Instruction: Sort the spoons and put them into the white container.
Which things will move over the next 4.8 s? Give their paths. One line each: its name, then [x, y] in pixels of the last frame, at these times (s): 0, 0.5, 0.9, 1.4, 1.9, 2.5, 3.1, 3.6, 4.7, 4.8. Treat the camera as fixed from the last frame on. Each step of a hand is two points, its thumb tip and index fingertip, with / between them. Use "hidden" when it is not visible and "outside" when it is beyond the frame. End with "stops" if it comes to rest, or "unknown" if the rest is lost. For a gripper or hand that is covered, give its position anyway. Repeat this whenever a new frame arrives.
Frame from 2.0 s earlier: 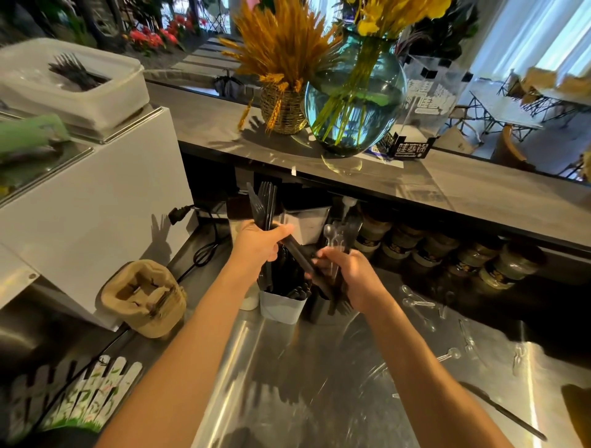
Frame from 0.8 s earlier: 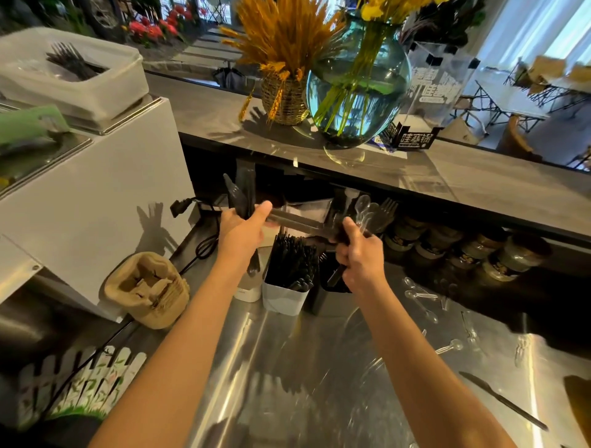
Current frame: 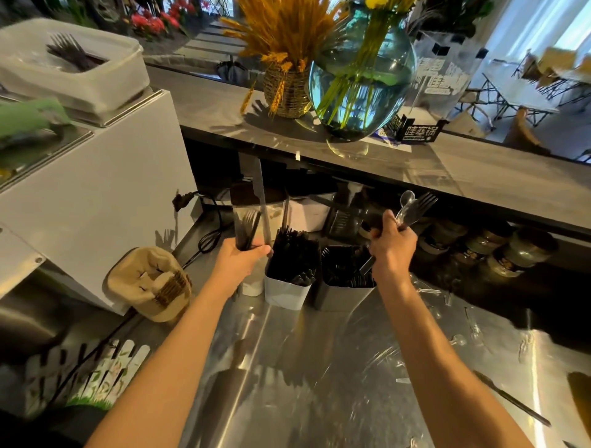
bunch of black plastic forks: [247, 236] [247, 254] [265, 234] [267, 243] [286, 214] [234, 217] [218, 237] [203, 223] [280, 220] [281, 220]
black plastic knife: hidden hidden hidden [262, 246] [280, 213] [229, 220] hidden hidden [264, 213] [266, 213]
few black plastic forks: [402, 226] [413, 235] [401, 212] [351, 235] [334, 256] [291, 252] [268, 218] [274, 221] hidden hidden
clear plastic spoon: [404, 206] [411, 216] [397, 189] [339, 224] [307, 235] [264, 245] hidden hidden hidden hidden
left hand: [266, 249]/[265, 250] [267, 259]/[267, 255] [280, 233]/[282, 241] [280, 255]/[281, 262] [308, 209]/[314, 222] [261, 238]/[256, 242] [230, 240]/[222, 254] [214, 213]/[228, 221] [280, 203]/[288, 199] [281, 203]/[289, 199]
right hand: [388, 213]/[380, 223] [394, 224]/[391, 237] [393, 209]/[390, 224] [340, 231]/[339, 238] [308, 238]/[302, 259] [268, 237]/[257, 254] [259, 213]/[249, 227] [257, 221]/[258, 231] [355, 226]/[385, 193] [357, 219]/[369, 187]

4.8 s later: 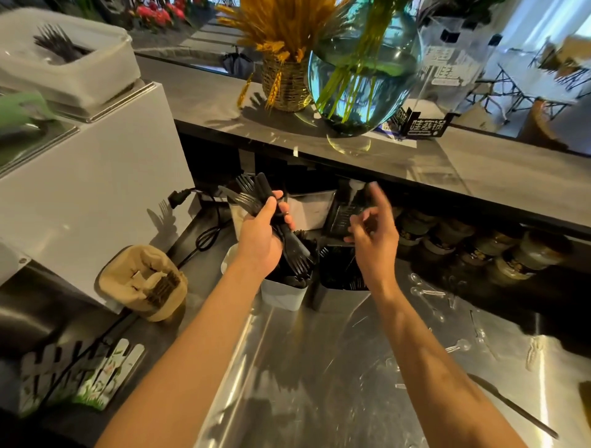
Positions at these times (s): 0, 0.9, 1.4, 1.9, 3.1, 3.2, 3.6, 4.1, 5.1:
bunch of black plastic forks: [275, 220] [274, 218] [260, 225] [268, 228] [322, 255] [326, 254] [342, 259] [327, 251] [361, 249]
black plastic knife: [259, 212] [245, 210] [235, 217] [242, 224] [291, 249] [291, 250] [276, 247] [290, 233] [319, 280]
left hand: [275, 202]/[283, 198] [274, 203]/[274, 186] [249, 201]/[268, 194] [262, 210]/[273, 207] [313, 234]/[314, 247] [314, 235]/[315, 248] [283, 225]/[307, 229] [294, 217]/[313, 211] [335, 254]/[357, 265]
right hand: [356, 219]/[368, 186] [340, 214]/[315, 217] [286, 246]/[278, 249] [322, 231]/[312, 229] [323, 222]/[312, 230] [324, 223]/[308, 231] [336, 224]/[328, 226] [319, 218]/[311, 212] [367, 214]/[355, 208]

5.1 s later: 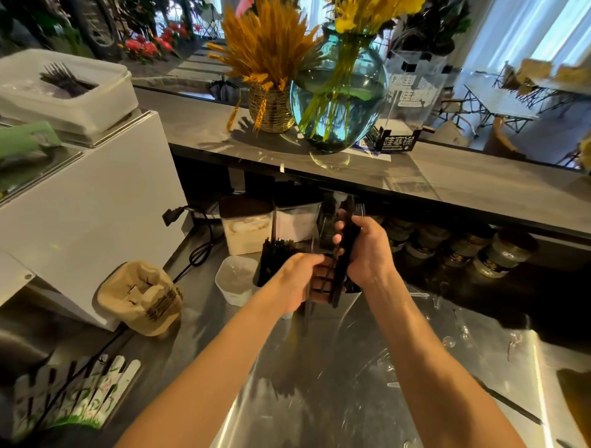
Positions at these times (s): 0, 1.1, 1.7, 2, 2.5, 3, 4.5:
bunch of black plastic forks: [345, 251] [355, 258] [351, 251] [356, 246] [343, 248] [367, 240] hidden
black plastic knife: [308, 282] [322, 283] [320, 264] [297, 271] [302, 271] [283, 248] [277, 230]
left hand: [322, 257]/[342, 266] [344, 263]/[349, 273] [336, 257]/[334, 289] [307, 246]/[324, 263] [322, 248]/[326, 270] [293, 231]/[307, 252] [286, 217]/[306, 231]
right hand: [349, 220]/[338, 215] [369, 221]/[354, 221] [358, 214]/[351, 218] [371, 207]/[370, 200] [351, 217]/[348, 223] [402, 190]/[407, 216] [324, 255]/[324, 255]

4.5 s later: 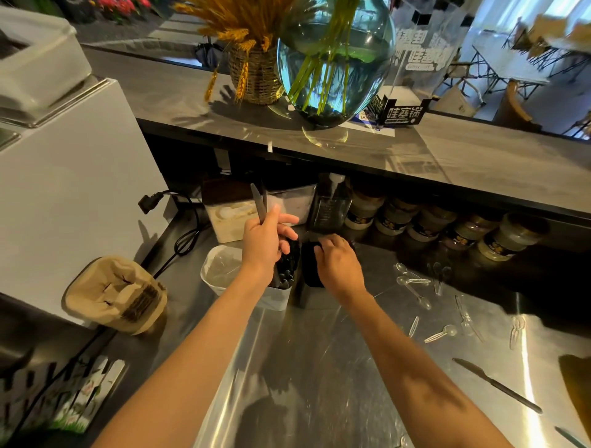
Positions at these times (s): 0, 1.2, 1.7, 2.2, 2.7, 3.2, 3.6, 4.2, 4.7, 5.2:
few clear plastic spoons: [413, 282] [413, 282] [413, 282] [413, 282] [411, 277] [405, 325] [403, 339] [398, 341] [397, 323] [400, 306]
few clear plastic spoons: [466, 319] [466, 319] [466, 319] [466, 319] [466, 319] [459, 316] [453, 314] [450, 338] [441, 328] [443, 311]
left hand: [274, 206]/[297, 222] [283, 252]/[282, 233] [381, 259]/[376, 233] [436, 299]/[414, 277] [435, 288]/[424, 273] [408, 329]/[401, 325] [431, 395]/[396, 342] [399, 355]/[393, 349] [402, 334]/[392, 338] [402, 306]/[414, 313]
right hand: [319, 246]/[318, 245] [318, 251]/[327, 232] [443, 266]/[437, 253] [492, 321]/[508, 315] [471, 320]/[483, 305] [437, 333]/[443, 329] [451, 324]/[449, 310] [437, 335]/[438, 329] [442, 325]/[446, 326] [432, 300]/[420, 306]

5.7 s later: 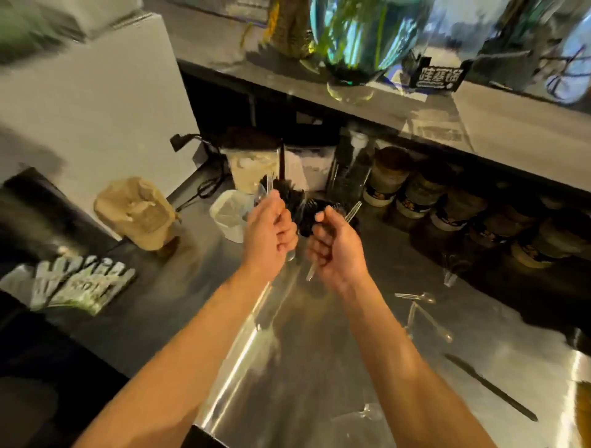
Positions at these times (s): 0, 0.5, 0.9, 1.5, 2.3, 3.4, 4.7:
few clear plastic spoons: [271, 196] [198, 174] [219, 175] hidden hidden hidden hidden
few clear plastic spoons: [340, 229] [258, 160] [255, 159] [263, 155] hidden hidden hidden
clear plastic spoon: [350, 412] [350, 412] [350, 412] [350, 412] [350, 412] [350, 412] [381, 316]
clear plastic spoon: [360, 413] [360, 413] [360, 413] [360, 413] [360, 413] [360, 413] [454, 363]
left hand: [278, 193]/[276, 218] [194, 167]/[196, 182] [218, 165]/[224, 176] [229, 192]/[236, 186] [227, 188]/[232, 183] [362, 372]/[356, 357] [391, 318]/[390, 324]
right hand: [326, 211]/[319, 222] [246, 161]/[238, 170] [226, 154]/[227, 157] [252, 152]/[237, 155] [262, 178]/[248, 173] [382, 388]/[383, 380] [442, 362]/[439, 355]

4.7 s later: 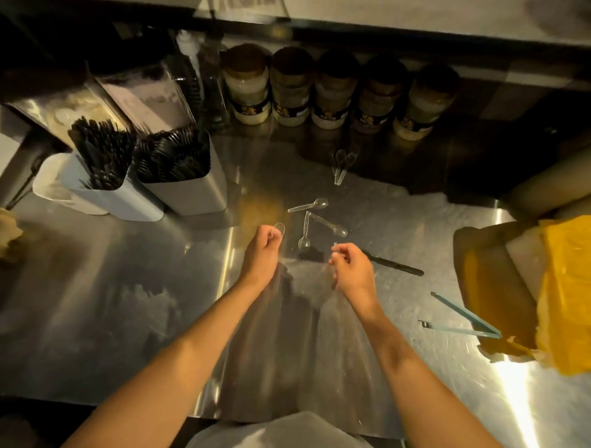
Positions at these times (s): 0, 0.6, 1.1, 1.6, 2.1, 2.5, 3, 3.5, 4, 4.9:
clear plastic spoon: [308, 206] [307, 201] [307, 193] [307, 184] [306, 175] [315, 157] [322, 152] [328, 148] [334, 144] [336, 147]
clear plastic spoon: [305, 234] [301, 231] [302, 224] [303, 217] [304, 211] hidden hidden hidden hidden hidden
clear plastic spoon: [330, 225] [327, 219] [332, 207] [337, 195] [342, 183] [354, 167] hidden hidden hidden hidden
clear plastic spoon: [276, 236] [296, 206] [299, 202] [300, 201] [297, 183] [311, 165] hidden hidden hidden hidden
small cluster of clear plastic spoons: [342, 167] [342, 167] [341, 163] [335, 167] [348, 189] [367, 173] [391, 150] hidden hidden hidden
left hand: [278, 234]/[279, 240] [305, 209]/[298, 210] [302, 209]/[299, 204] [300, 205]/[298, 209] [306, 186]/[311, 191] [326, 167]/[325, 175] [359, 136]/[336, 142] [356, 143]/[341, 147] [337, 158]/[337, 161] [346, 158]/[353, 157]
right hand: [335, 256]/[331, 252] [328, 212]/[329, 210] [347, 162]/[351, 172] [338, 169]/[346, 170] [348, 194]/[345, 201] [362, 176]/[352, 171] [383, 165]/[384, 160] [408, 146]/[406, 159] [388, 157]/[388, 162] [391, 163]/[392, 166]

